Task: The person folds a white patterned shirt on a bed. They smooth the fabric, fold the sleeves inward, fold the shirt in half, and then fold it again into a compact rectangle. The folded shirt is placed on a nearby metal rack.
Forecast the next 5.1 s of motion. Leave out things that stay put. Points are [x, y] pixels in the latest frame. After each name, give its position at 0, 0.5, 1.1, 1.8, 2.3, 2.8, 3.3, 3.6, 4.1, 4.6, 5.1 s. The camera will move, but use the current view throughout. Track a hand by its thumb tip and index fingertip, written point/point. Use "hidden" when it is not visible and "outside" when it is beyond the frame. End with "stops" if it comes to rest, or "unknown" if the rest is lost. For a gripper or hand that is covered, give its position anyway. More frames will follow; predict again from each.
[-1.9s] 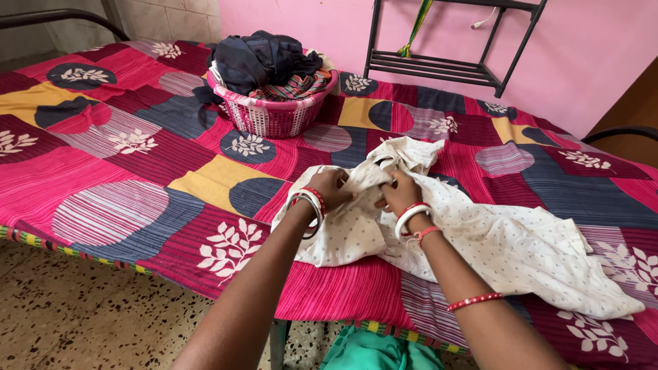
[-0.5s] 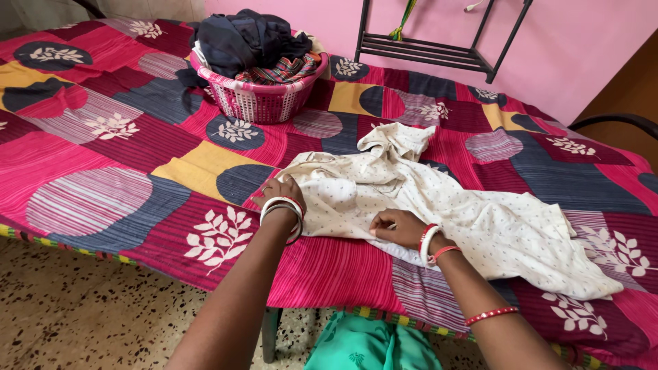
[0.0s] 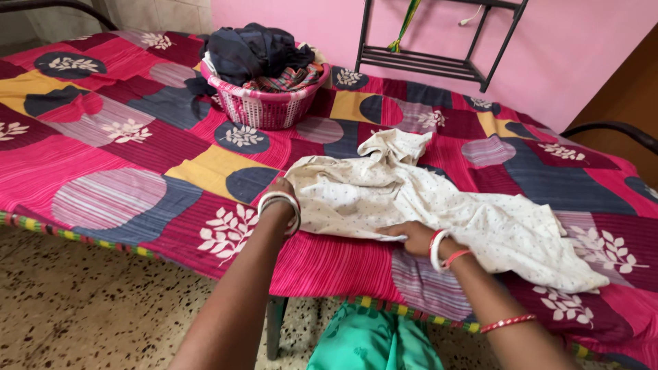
white patterned shirt: [437, 209] [434, 207] [423, 208] [429, 208] [426, 208] [428, 207] [410, 222] [403, 218] [393, 206] [393, 203] [395, 210]
left hand: [291, 206]/[282, 190] [304, 200]/[300, 185] [338, 215]/[325, 193] [334, 194]/[331, 181] [322, 195]/[313, 178] [330, 183]/[323, 188] [341, 153]/[341, 169] [344, 140]/[341, 139] [334, 126]/[321, 99] [324, 110]/[315, 117] [344, 147]/[338, 157]
right hand: [408, 248]/[374, 235] [369, 223]/[360, 213] [343, 188]/[354, 207] [364, 195]/[362, 201] [361, 204]/[358, 200] [375, 193]/[373, 188] [393, 153]/[387, 144] [394, 141]/[389, 141] [407, 128]/[407, 123] [386, 144]/[399, 109] [379, 153]/[392, 111]

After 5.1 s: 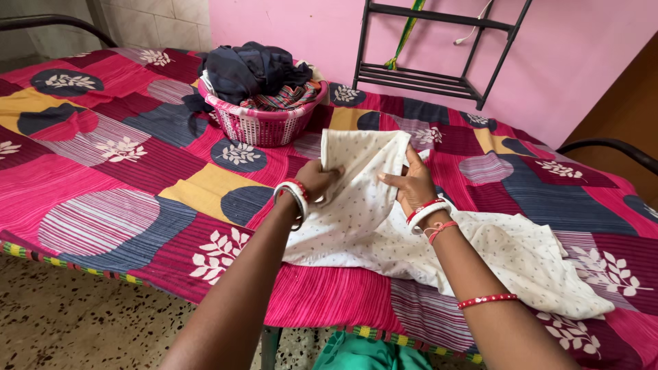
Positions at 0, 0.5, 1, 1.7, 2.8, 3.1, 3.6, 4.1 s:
white patterned shirt: [396, 234] [401, 246] [406, 246] [431, 229] [421, 231] [418, 231] [421, 225] [424, 225]
left hand: [342, 169]/[337, 179] [344, 197]/[325, 186] [340, 206]/[338, 181] [340, 199]/[343, 183] [300, 205]/[295, 199] [325, 225]/[316, 207] [314, 226]/[299, 220] [311, 226]/[295, 212]
right hand: [378, 177]/[391, 134] [377, 198]/[389, 164] [377, 204]/[380, 171] [354, 223]/[355, 187] [346, 257]/[329, 236] [349, 252]/[341, 225] [362, 231]/[372, 240] [360, 232]/[374, 222]

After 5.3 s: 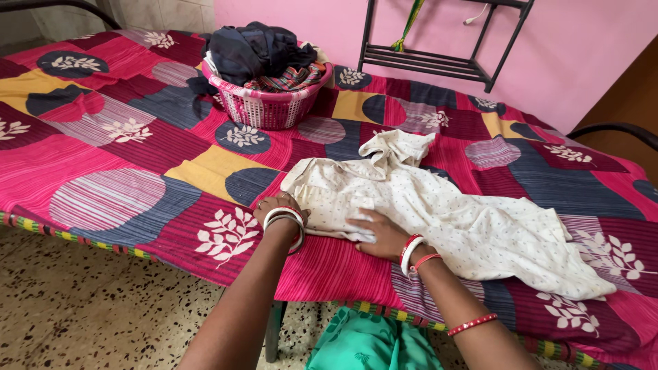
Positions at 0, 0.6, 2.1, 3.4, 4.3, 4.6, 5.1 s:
white patterned shirt: [427, 211] [423, 214] [417, 215] [379, 210] [408, 222] [411, 214] [421, 213]
left hand: [311, 211]/[276, 197] [286, 200]/[275, 186] [391, 227]/[388, 219] [434, 206]/[431, 200] [424, 188]/[423, 185] [438, 190]/[427, 188] [434, 184]/[429, 177]
right hand: [361, 245]/[349, 218] [367, 242]/[338, 222] [487, 243]/[478, 234] [445, 200]/[447, 189] [468, 206]/[459, 193] [497, 177]/[492, 171] [509, 157]/[504, 145]

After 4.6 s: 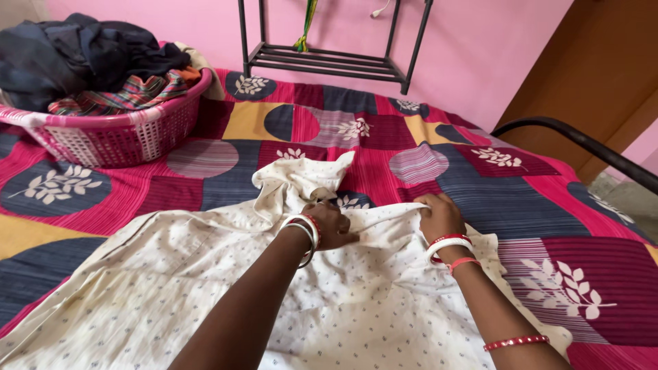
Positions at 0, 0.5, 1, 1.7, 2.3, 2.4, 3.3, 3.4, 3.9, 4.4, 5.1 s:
white patterned shirt: [321, 275] [334, 273] [320, 269] [319, 276] [308, 283] [301, 280] [302, 269] [289, 269] [301, 290] [296, 284] [297, 283]
left hand: [352, 240]/[339, 235] [350, 226]/[344, 215] [321, 183]/[313, 176] [313, 185]/[314, 178] [305, 212]/[295, 206] [303, 221]/[292, 217] [305, 310]/[298, 294] [333, 296]/[330, 291] [422, 345]/[418, 314] stops
right hand: [424, 211]/[417, 203] [433, 187]/[426, 172] [421, 216]/[417, 206] [434, 209]/[429, 198] [441, 227]/[434, 218] [446, 234]/[436, 227] [493, 334]/[483, 308] [491, 322]/[485, 301] [480, 317]/[491, 319] [472, 292]/[495, 287] [518, 297]/[546, 301]

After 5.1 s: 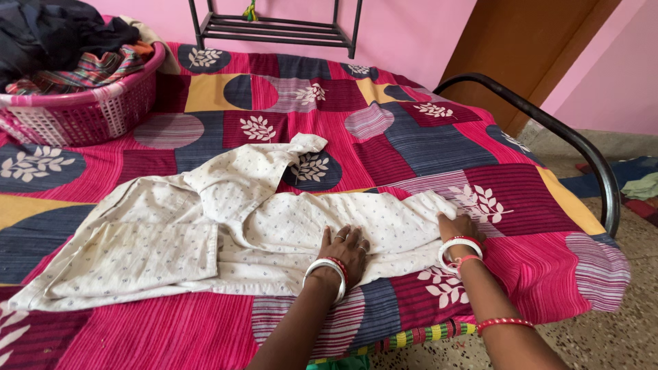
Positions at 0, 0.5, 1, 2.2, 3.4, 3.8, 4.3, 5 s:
white patterned shirt: [265, 228] [265, 227] [271, 225] [267, 225] [280, 228] [279, 227] [282, 230] [274, 233]
left hand: [365, 257]/[364, 240] [365, 255]/[365, 238] [361, 253]/[355, 233] [354, 248]/[345, 225] [257, 224]/[242, 201] [255, 224]/[241, 205] [248, 223]/[234, 197] [241, 229]/[220, 187]
right hand: [439, 217]/[460, 218] [425, 214]/[451, 208] [440, 218]/[465, 214] [405, 223]/[406, 215] [274, 189]/[274, 182] [272, 182]/[273, 174] [290, 171]/[286, 171] [252, 253]/[250, 252]

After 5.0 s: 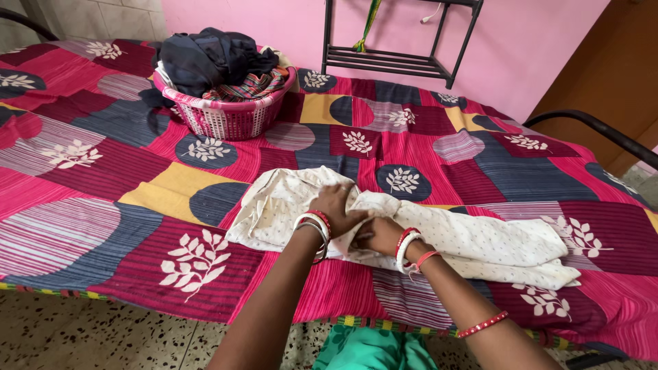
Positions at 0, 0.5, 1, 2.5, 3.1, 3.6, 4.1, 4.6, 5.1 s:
white patterned shirt: [386, 224] [384, 234] [379, 231] [378, 235] [383, 234] [385, 229] [383, 230] [382, 234] [379, 238]
left hand: [366, 214]/[351, 181] [350, 211]/[346, 209] [337, 211]/[333, 205] [339, 213]/[332, 216] [339, 170]/[340, 175] [348, 173]/[344, 163] [352, 178]/[331, 186] [329, 204]/[316, 204] [356, 187]/[344, 187]
right hand: [363, 239]/[359, 238] [373, 213]/[380, 186] [374, 211]/[376, 195] [367, 209]/[362, 205] [367, 191]/[360, 203] [360, 200]/[360, 201] [375, 187]/[368, 180] [366, 213]/[359, 218] [380, 180]/[361, 183]

